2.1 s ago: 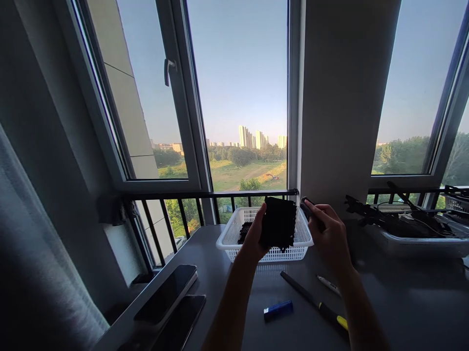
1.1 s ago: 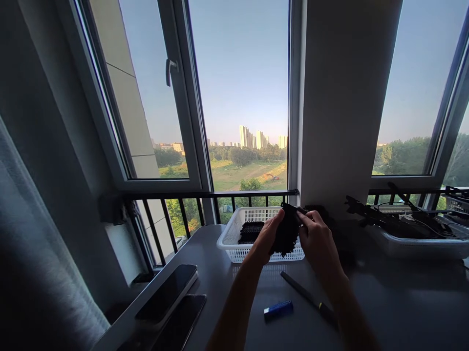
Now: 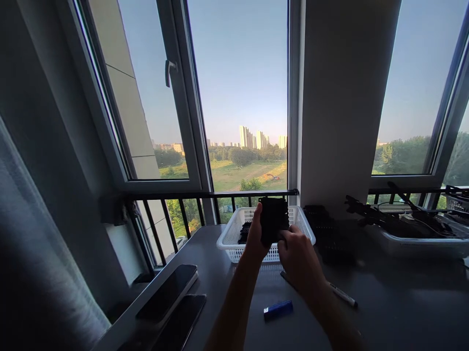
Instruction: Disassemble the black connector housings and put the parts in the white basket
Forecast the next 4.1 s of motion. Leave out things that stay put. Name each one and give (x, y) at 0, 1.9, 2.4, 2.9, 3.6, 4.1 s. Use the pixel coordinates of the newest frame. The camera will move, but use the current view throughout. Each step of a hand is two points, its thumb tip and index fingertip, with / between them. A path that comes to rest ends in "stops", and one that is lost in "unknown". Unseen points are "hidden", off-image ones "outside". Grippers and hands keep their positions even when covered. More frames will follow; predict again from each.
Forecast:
black plastic connector housing: (274, 218) (273, 218) (277, 220) (287, 229) (275, 218) (278, 220)
small dark piece of sandpaper: (282, 235) (275, 233) (280, 240) (294, 211) (267, 240) (278, 240)
left hand: (262, 204)/(278, 207) (260, 205)/(276, 208) (263, 205)/(280, 208) (281, 210)/(298, 212) (259, 204)/(275, 203) (264, 205)/(280, 202)
right hand: (284, 241)/(278, 249) (282, 242)/(272, 241) (286, 241)/(280, 254) (297, 226)/(289, 209) (277, 247)/(266, 252) (285, 242)/(274, 251)

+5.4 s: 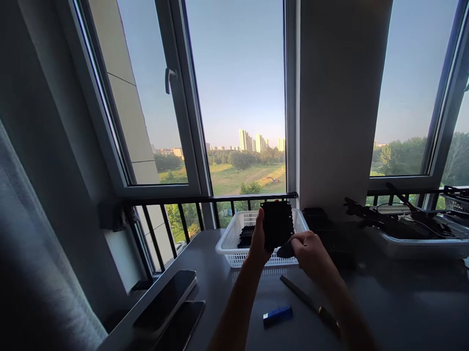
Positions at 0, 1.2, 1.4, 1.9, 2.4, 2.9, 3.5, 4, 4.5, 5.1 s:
black plastic connector housing: (278, 224) (274, 222) (277, 225) (284, 231) (277, 222) (280, 227) (281, 222) (280, 228) (276, 222) (283, 217)
small dark piece of sandpaper: (286, 250) (270, 246) (280, 254) (287, 221) (270, 239) (287, 238) (272, 232) (289, 215) (268, 241) (272, 223)
left hand: (262, 208)/(276, 203) (259, 208)/(273, 201) (261, 207)/(276, 202) (276, 212)/(292, 208) (260, 208)/(276, 202) (265, 208)/(284, 204) (272, 215)/(279, 211) (272, 211)/(285, 211) (266, 210)/(277, 207) (271, 212)/(287, 212)
right hand: (293, 242)/(285, 259) (281, 249)/(270, 263) (289, 243)/(277, 255) (289, 232)/(279, 216) (278, 247)/(265, 254) (299, 235)/(288, 244) (279, 245)/(265, 232) (300, 232)/(287, 212) (277, 248)/(263, 241) (277, 235)/(268, 216)

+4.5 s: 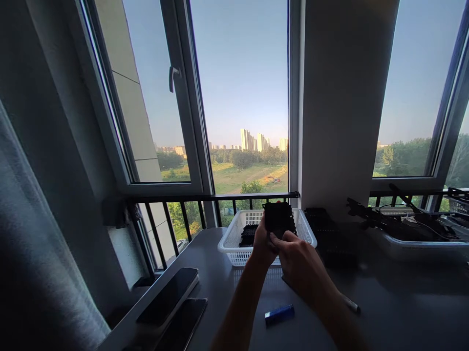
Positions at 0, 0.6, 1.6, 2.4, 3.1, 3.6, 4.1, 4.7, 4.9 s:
black plastic connector housing: (279, 221) (286, 216) (285, 230) (273, 226) (285, 233) (274, 222) (294, 236) (276, 225) (278, 227)
small dark piece of sandpaper: (272, 240) (276, 222) (301, 216) (293, 231) (301, 217) (296, 248) (306, 212) (288, 243) (296, 232)
left hand: (270, 210)/(281, 206) (275, 211)/(291, 212) (286, 216)/(282, 211) (276, 213)/(273, 211) (288, 220)/(285, 215) (274, 211)/(272, 211) (293, 219)/(292, 220) (269, 209)/(272, 212) (273, 210)/(275, 214)
right hand: (281, 247)/(266, 240) (281, 235)/(272, 215) (302, 224)/(295, 209) (302, 241)/(284, 237) (307, 229)/(294, 215) (307, 250)/(288, 251) (309, 221)/(300, 210) (299, 250)/(279, 249) (306, 242)/(292, 235)

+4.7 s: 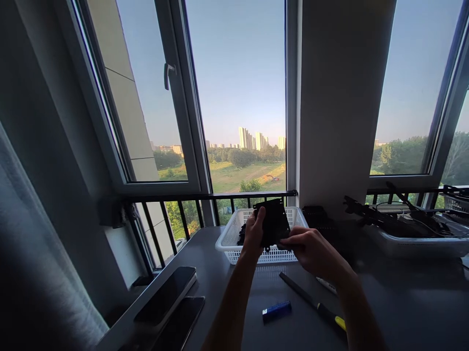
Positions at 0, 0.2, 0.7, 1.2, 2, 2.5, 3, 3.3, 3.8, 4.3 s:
black plastic connector housing: (273, 223) (274, 225) (288, 236) (275, 225) (285, 229) (279, 230) (288, 243) (277, 227) (288, 234) hidden
small dark piece of sandpaper: (284, 242) (291, 230) (288, 219) (281, 252) (278, 234) (288, 225) (285, 219) (272, 250) (300, 212) (283, 242)
left hand: (265, 208)/(268, 211) (269, 208)/(271, 213) (281, 212)/(284, 222) (263, 207)/(269, 213) (268, 208)/(283, 220) (260, 206)/(279, 211) (279, 215)/(298, 225) (257, 207)/(277, 214) (279, 212)/(282, 216) unknown
right hand: (294, 248)/(275, 248) (301, 240)/(287, 233) (295, 228)/(281, 220) (292, 253)/(272, 254) (290, 239)/(269, 236) (294, 234)/(282, 227) (290, 229)/(275, 220) (289, 252)/(265, 257) (302, 220)/(292, 211) (289, 245)/(279, 246)

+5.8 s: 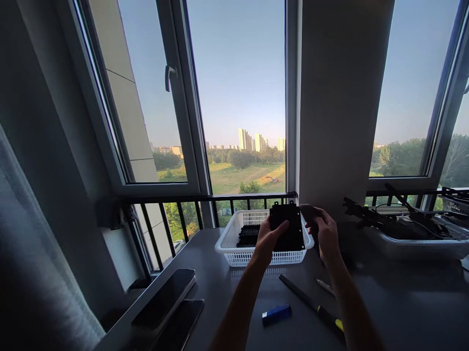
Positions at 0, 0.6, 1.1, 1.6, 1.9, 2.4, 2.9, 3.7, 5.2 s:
black plastic connector housing: (287, 228) (287, 228) (288, 229) (291, 230) (291, 232) (275, 223) (276, 223) (279, 231) (290, 227)
small dark piece of sandpaper: (309, 215) (306, 218) (305, 219) (310, 217) (309, 217) (294, 231) (295, 228) (299, 226) (307, 241)
left hand: (291, 221)/(286, 214) (293, 223)/(287, 213) (294, 224)/(288, 214) (297, 227)/(290, 215) (297, 229)/(292, 216) (280, 218)/(274, 208) (279, 215)/(274, 210) (284, 225)/(282, 216) (286, 231)/(285, 229)
right hand: (311, 214)/(306, 210) (310, 211)/(306, 213) (304, 213)/(304, 213) (308, 212)/(308, 215) (308, 213)/(309, 218) (291, 230)/(294, 235) (291, 225)/(295, 231) (296, 217)/(298, 222) (304, 213)/(300, 220)

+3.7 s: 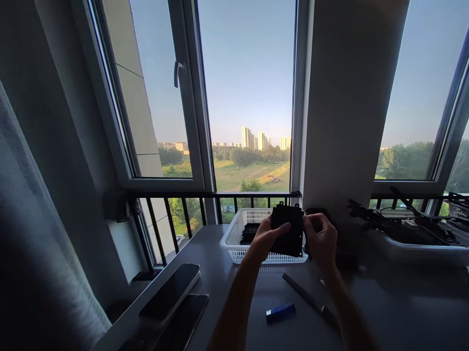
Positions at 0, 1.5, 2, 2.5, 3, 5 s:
black plastic connector housing: (287, 230) (297, 226) (301, 217) (298, 218) (293, 219) (283, 220)
small dark piece of sandpaper: (307, 226) (314, 241) (319, 220) (321, 219) (316, 221) (319, 216)
left hand: (292, 224)/(290, 215) (293, 231)/(293, 229) (291, 229)/(282, 203) (284, 213)/(285, 208) (284, 216)/(286, 207) (274, 213)/(282, 212)
right hand: (305, 217)/(305, 222) (312, 213)/(307, 220) (313, 217)/(317, 212) (312, 217)/(314, 213) (309, 219)/(309, 215) (319, 221)/(310, 206)

